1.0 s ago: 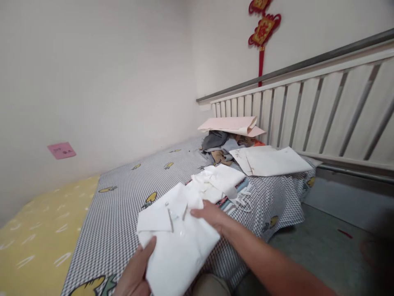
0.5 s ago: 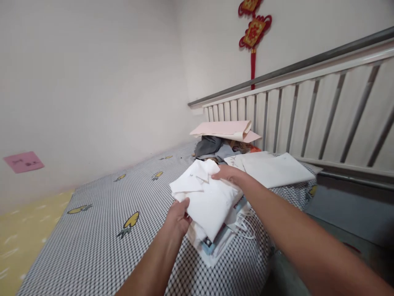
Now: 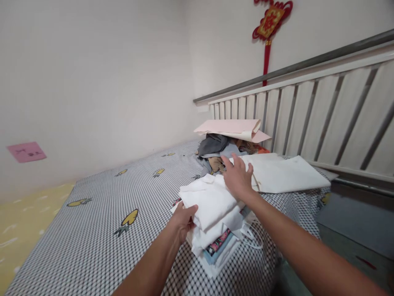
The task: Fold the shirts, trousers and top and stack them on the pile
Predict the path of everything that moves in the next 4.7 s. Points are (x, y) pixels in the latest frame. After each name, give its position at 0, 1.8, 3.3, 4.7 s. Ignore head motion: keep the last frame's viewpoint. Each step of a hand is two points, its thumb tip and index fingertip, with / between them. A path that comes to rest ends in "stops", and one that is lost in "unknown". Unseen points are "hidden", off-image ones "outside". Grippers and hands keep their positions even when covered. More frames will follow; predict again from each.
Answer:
white collared shirt: (208, 200) (216, 203) stops

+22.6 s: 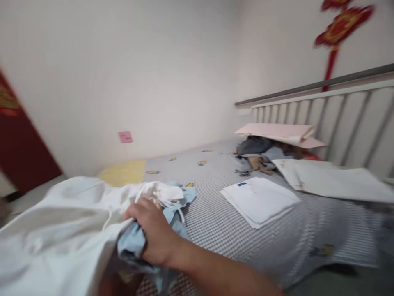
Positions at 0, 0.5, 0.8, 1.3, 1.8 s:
light blue shirt and white trousers bunch: (117, 226) (141, 273) (172, 247) (180, 228) (158, 215)
right hand: (124, 242)/(124, 226) (156, 283)/(160, 284) unknown

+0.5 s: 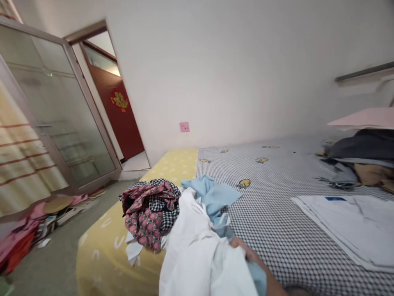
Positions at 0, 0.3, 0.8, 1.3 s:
light blue shirt and white trousers bunch: (206, 234) (231, 227) (236, 215) (215, 196)

